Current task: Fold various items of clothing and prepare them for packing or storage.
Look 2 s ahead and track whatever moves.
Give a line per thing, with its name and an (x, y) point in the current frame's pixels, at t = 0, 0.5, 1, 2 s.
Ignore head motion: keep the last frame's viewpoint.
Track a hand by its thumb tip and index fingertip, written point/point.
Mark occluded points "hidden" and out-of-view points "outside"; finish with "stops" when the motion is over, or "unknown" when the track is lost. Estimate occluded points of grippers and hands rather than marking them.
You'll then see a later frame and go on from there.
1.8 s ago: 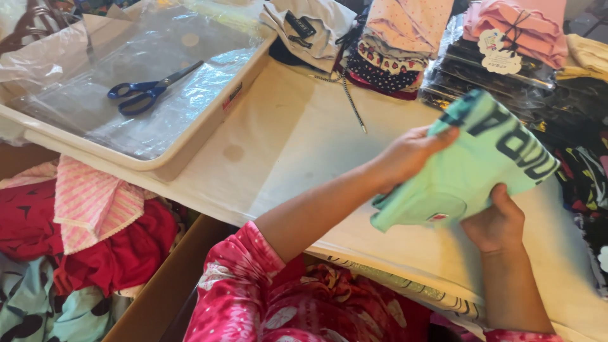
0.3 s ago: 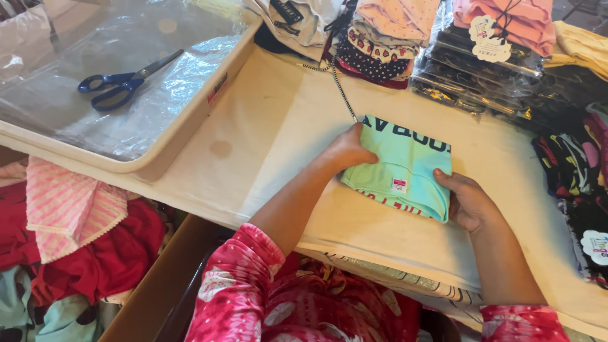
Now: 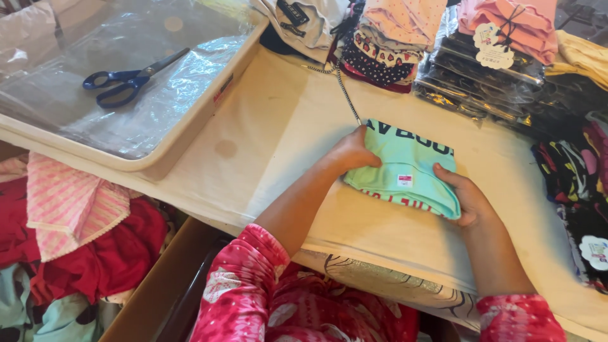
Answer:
mint green printed T-shirt: (406, 169) (410, 163) outside hidden
left hand: (378, 164)/(366, 130) (371, 157)/(351, 131) (365, 160)/(349, 141) (361, 161)/(352, 150)
right hand: (436, 168)/(421, 171) (435, 163)/(426, 154) outside unknown

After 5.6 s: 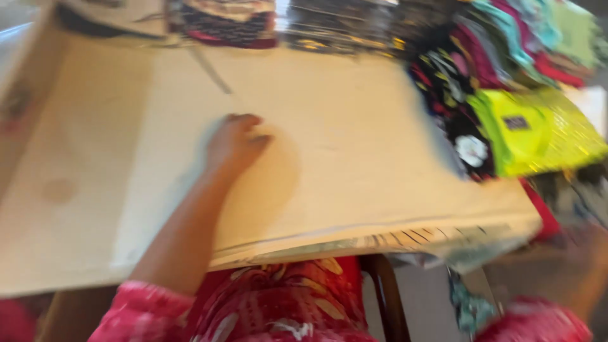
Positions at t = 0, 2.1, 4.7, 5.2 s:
left hand: (268, 140)/(258, 122) (287, 141)/(275, 125) (272, 128)/(263, 112) (282, 124)/(273, 107)
right hand: (601, 240)/(605, 236) (393, 62)/(397, 38) unknown

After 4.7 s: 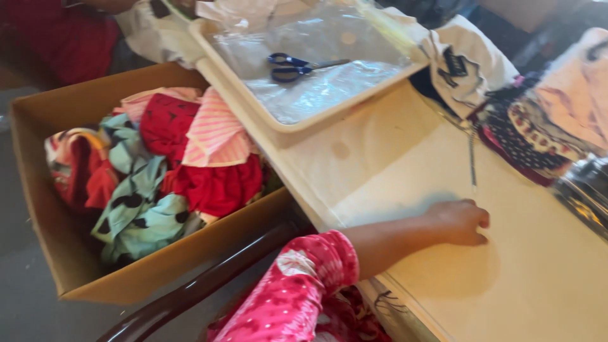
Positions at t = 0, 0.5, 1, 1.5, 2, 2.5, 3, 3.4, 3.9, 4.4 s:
hot pink printed T-shirt: hidden hidden outside (568, 269) (514, 268) (536, 282) (549, 278) (557, 278) (508, 212) (529, 240)
left hand: (484, 244)/(484, 227) (494, 249)/(495, 232) (516, 268)/(527, 242) (496, 171)/(494, 184) (502, 201)/(496, 199) (495, 208)/(465, 204) (515, 211)/(500, 203) (514, 234)/(508, 224) (459, 148)/(463, 152) (514, 251)/(518, 234)

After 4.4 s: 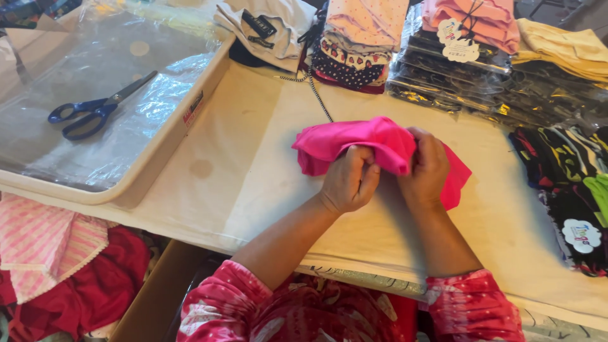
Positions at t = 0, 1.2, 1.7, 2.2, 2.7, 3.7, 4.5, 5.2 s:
hot pink printed T-shirt: (380, 150) (383, 168) (389, 161) (373, 156) (351, 130) (362, 134) (390, 108) (370, 142)
left hand: (376, 166)/(371, 151) (365, 137)/(379, 105) (354, 70)/(323, 6) unknown
right hand: (398, 145)/(411, 129) (432, 153)/(436, 139) (540, 155)/(563, 152) (506, 171)/(510, 141) (436, 164)/(456, 151) (431, 159)/(440, 141) (545, 151)/(544, 144) unknown

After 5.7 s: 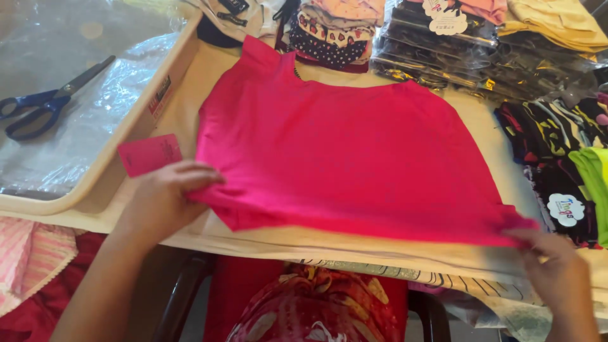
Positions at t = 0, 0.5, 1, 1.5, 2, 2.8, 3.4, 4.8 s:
hot pink printed T-shirt: (347, 152) (341, 139) (339, 132) (339, 132) (333, 137) (332, 162) (328, 161) (322, 161)
left hand: (214, 197)/(218, 178) (217, 138)/(197, 130) (228, 135)/(207, 130) (208, 130)/(200, 126) (170, 113)/(161, 97) (229, 144)/(234, 126) (215, 157)/(216, 148) (259, 190)/(243, 155)
right hand: (528, 250)/(517, 230) (515, 163)/(514, 156) (481, 169)/(501, 175) (496, 157)/(509, 153) (503, 153)/(507, 153) (473, 173)/(472, 166) (483, 166)/(491, 166) (474, 161)/(495, 174)

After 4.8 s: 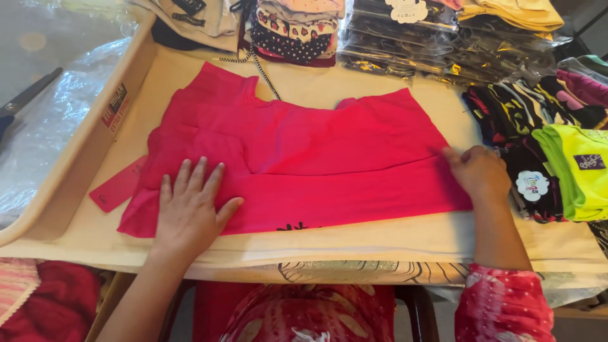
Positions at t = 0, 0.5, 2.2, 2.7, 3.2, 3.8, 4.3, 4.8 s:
hot pink printed T-shirt: (299, 161) (295, 163) (317, 177) (310, 189) (310, 184) (304, 182) (307, 184) (296, 187)
left hand: (236, 197)/(215, 162) (251, 227)/(247, 181) (180, 146)/(172, 131) (140, 228)/(159, 226) (225, 171)/(198, 129) (324, 194)/(310, 133) (404, 229)/(405, 178) (385, 159)/(381, 140)
right hand: (448, 148)/(469, 158) (439, 163)/(466, 172) (475, 141)/(480, 136) (470, 186)/(455, 180) (422, 169)/(433, 146) (452, 158)/(471, 165) (461, 165)/(454, 159) (433, 146)/(441, 98)

